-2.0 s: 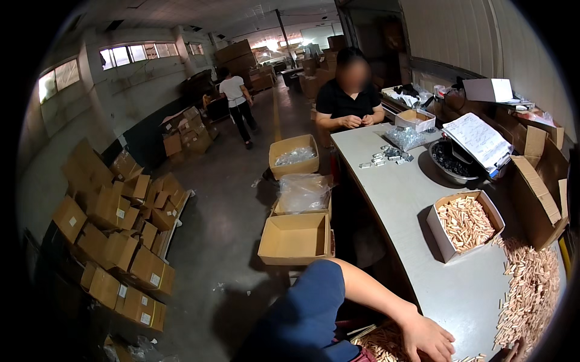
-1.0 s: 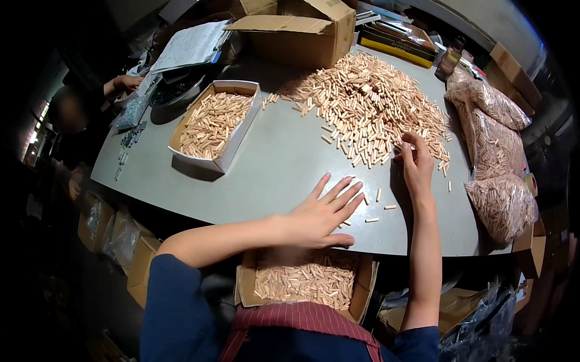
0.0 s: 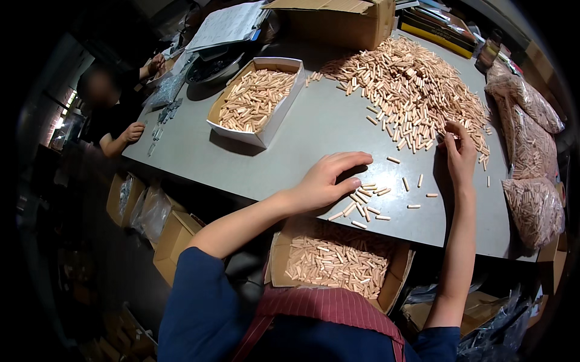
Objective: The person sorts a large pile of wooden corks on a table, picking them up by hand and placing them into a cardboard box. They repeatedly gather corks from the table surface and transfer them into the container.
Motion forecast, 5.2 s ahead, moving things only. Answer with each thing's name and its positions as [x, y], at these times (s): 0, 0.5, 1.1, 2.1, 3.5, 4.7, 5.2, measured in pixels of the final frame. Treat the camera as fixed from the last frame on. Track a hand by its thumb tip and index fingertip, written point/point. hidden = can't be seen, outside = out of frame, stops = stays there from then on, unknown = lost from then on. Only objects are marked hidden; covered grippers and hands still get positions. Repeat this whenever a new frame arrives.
bunch of wooden corks: [363, 203] [369, 209] [374, 230] hidden hidden hidden hidden
bunch of wooden corks: hidden hidden hidden [389, 154] [376, 186] [369, 181] [374, 189]
left hand: [356, 182]/[371, 161] [375, 197]/[394, 183] [394, 235]/[412, 223] [392, 201]/[408, 167] [393, 160]/[388, 153] [340, 180]/[354, 153] [344, 231]/[361, 189]
right hand: [448, 133]/[448, 123] [447, 134]/[446, 125] [446, 134]/[446, 124] [447, 136]/[445, 130] [431, 139]/[430, 133] [440, 140]/[439, 129] [439, 140]/[440, 128]

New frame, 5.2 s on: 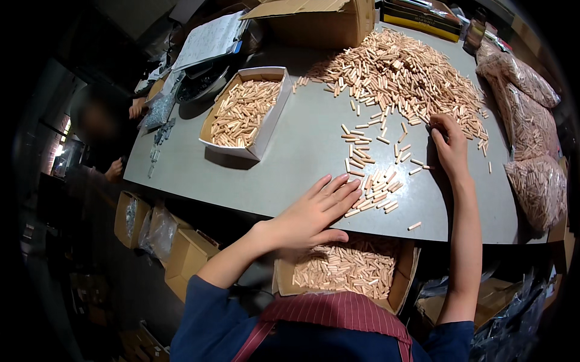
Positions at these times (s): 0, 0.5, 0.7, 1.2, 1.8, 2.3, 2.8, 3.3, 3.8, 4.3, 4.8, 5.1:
bunch of wooden corks: [372, 190] [366, 190] [366, 190] [374, 195] [376, 194] [376, 193] [375, 186] [367, 168] [370, 168] [372, 180] [365, 189] [369, 190]
left hand: [346, 236]/[359, 191] [310, 193]/[322, 177] [319, 194]/[334, 180] [335, 217]/[353, 216] [353, 178]/[378, 170] [330, 222]/[348, 218] [399, 260]/[418, 219] [344, 259]/[362, 242] [356, 158]/[357, 125] [358, 230]/[362, 175] [320, 152]/[342, 146] [367, 166]/[379, 152]

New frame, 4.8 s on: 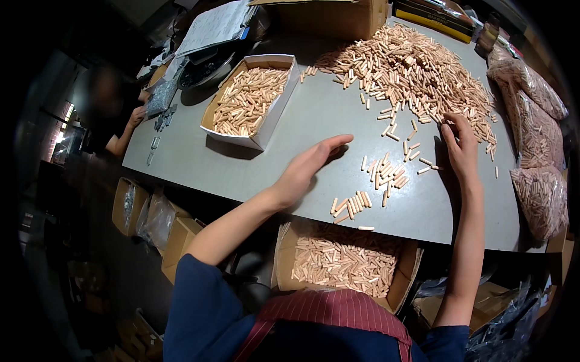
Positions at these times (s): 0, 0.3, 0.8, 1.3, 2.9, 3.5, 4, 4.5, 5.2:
bunch of wooden corks: [372, 186] [375, 187] [366, 206] [365, 206] hidden hidden hidden hidden hidden
bunch of wooden corks: hidden hidden hidden hidden [395, 104] [377, 159] [356, 169] [366, 174] [379, 170]
left hand: [328, 144]/[350, 140] [375, 163]/[387, 149] [372, 153]/[394, 181] [343, 166]/[361, 164] [399, 115]/[405, 98] [368, 191]/[383, 159] [333, 207]/[338, 161] [354, 207]/[360, 158] [366, 171]/[368, 167]

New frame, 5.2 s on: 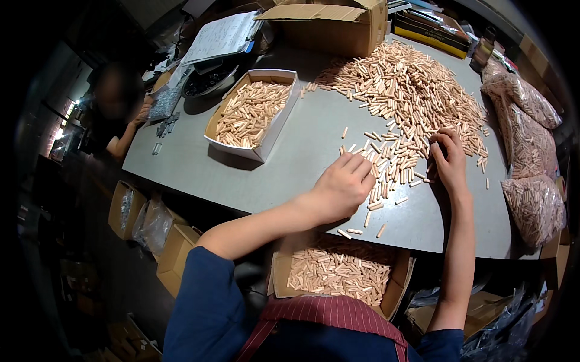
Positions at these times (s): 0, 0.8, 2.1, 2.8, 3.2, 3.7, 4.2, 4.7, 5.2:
bunch of wooden corks: [373, 183] [358, 191] [360, 197] [364, 183] stops
left hand: [361, 184]/[363, 181] [339, 209]/[354, 180] [338, 207]/[340, 202] [309, 204]/[320, 184] [319, 243]/[343, 235] [335, 156]/[339, 129] [349, 165]/[350, 160] [329, 140]/[333, 135] [336, 138]/[344, 121]
right hand: [435, 146]/[435, 138] [440, 144]/[443, 129] [438, 148]/[438, 136] [439, 146]/[442, 130] [440, 147]/[440, 137] [441, 143]/[445, 129] stops

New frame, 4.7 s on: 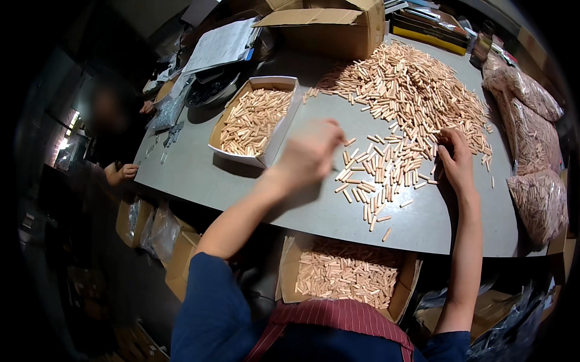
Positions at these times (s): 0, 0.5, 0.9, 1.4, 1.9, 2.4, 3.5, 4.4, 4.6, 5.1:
bunch of wooden corks: [368, 186] [368, 186] [368, 186] [368, 186] [372, 195] [365, 218] [368, 215] [368, 215] [368, 215] [369, 223]
left hand: [331, 146]/[335, 140] [339, 142]/[345, 125] [359, 156]/[359, 151] [307, 121]/[306, 100] [359, 195]/[369, 166] [357, 246]/[370, 199] [348, 230]/[361, 222] [262, 128]/[260, 112] [324, 177]/[334, 155] [329, 214]/[346, 202]

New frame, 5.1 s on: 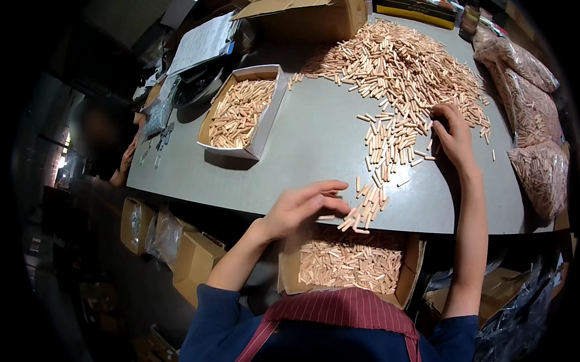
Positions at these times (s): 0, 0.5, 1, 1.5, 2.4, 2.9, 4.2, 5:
bunch of wooden corks: [364, 205] [369, 206] [362, 225] hidden hidden hidden hidden hidden
bunch of wooden corks: [391, 142] [391, 142] [391, 142] [394, 143] [381, 176] [362, 189] [359, 194] [364, 193]
left hand: [323, 199]/[341, 185] [356, 203]/[374, 186] [371, 242]/[390, 220] [373, 153]/[380, 126] [370, 208]/[389, 172] [333, 197]/[335, 154] [311, 186]/[321, 175] [322, 202]/[334, 189]

